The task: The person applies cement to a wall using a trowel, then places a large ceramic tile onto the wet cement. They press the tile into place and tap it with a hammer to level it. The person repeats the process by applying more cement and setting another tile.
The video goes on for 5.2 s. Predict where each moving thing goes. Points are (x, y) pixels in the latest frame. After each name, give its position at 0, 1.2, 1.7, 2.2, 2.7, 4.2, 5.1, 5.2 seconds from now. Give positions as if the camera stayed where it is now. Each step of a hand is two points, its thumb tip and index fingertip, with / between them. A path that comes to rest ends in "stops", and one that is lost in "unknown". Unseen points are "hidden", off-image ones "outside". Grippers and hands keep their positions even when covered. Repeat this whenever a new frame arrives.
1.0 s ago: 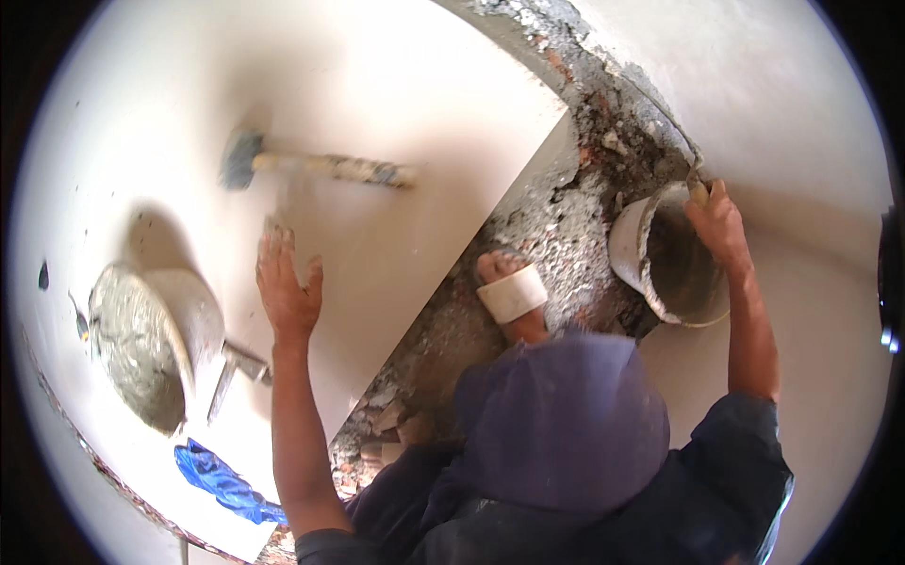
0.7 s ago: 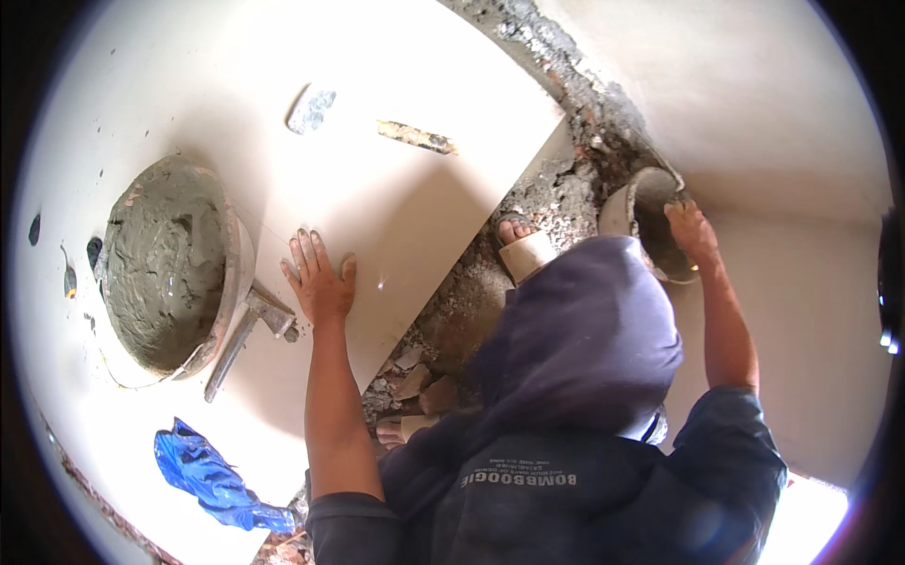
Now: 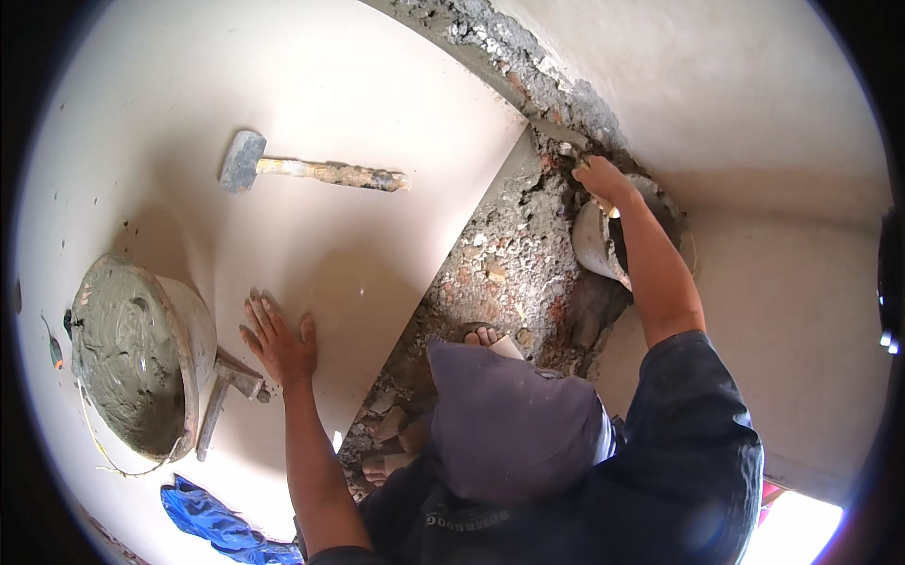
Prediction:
cement-covered trowel: (566, 150) (570, 158) (538, 235) (556, 172) (497, 287) (497, 324) (522, 252) (526, 254)
left hand: (303, 316)/(260, 295) (305, 313)/(262, 295) (302, 314)/(260, 295) (302, 315)/(260, 297) (301, 315)/(257, 297) (308, 308)/(266, 288) (330, 328)/(283, 299) (344, 342)/(300, 307)
right hand: (578, 182)/(581, 181) (574, 197)/(578, 200) (552, 279)/(559, 282) (566, 220)/(570, 220) (519, 330)/(528, 322) (543, 342)/(548, 325) (564, 269)/(572, 255) (568, 272)/(575, 258)

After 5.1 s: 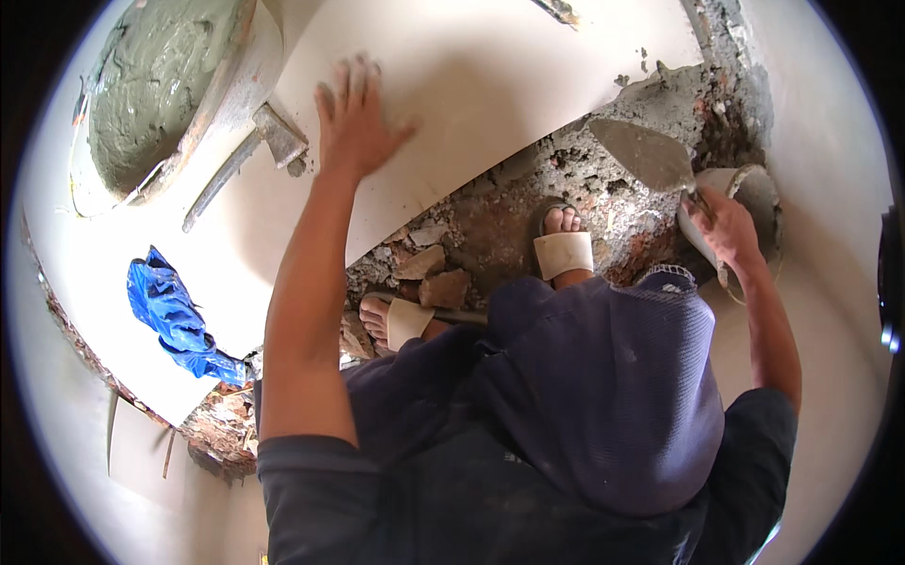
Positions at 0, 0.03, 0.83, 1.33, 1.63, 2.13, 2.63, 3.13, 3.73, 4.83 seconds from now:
cement-covered trowel: (652, 158) (655, 162) (577, 176) (538, 232) (509, 204) (503, 189) (496, 208) (620, 163) (768, 242) (659, 183)
left hand: (415, 120)/(379, 68) (423, 142)/(394, 84) (446, 209)/(435, 157) (439, 224)/(430, 166) (436, 223)/(422, 167) (434, 213)/(423, 165) (409, 220)/(401, 167) (399, 222)/(390, 176) (216, 244)/(210, 228) (225, 282)/(219, 272)
right hand: (684, 199)/(694, 194) (687, 204)/(696, 198) (604, 251)/(611, 248) (597, 260)/(594, 236) (566, 222)/(570, 206) (564, 220)/(573, 204) (546, 233)/(554, 220) (651, 223)/(658, 219) (740, 297)/(746, 299) (664, 252)/(672, 243)

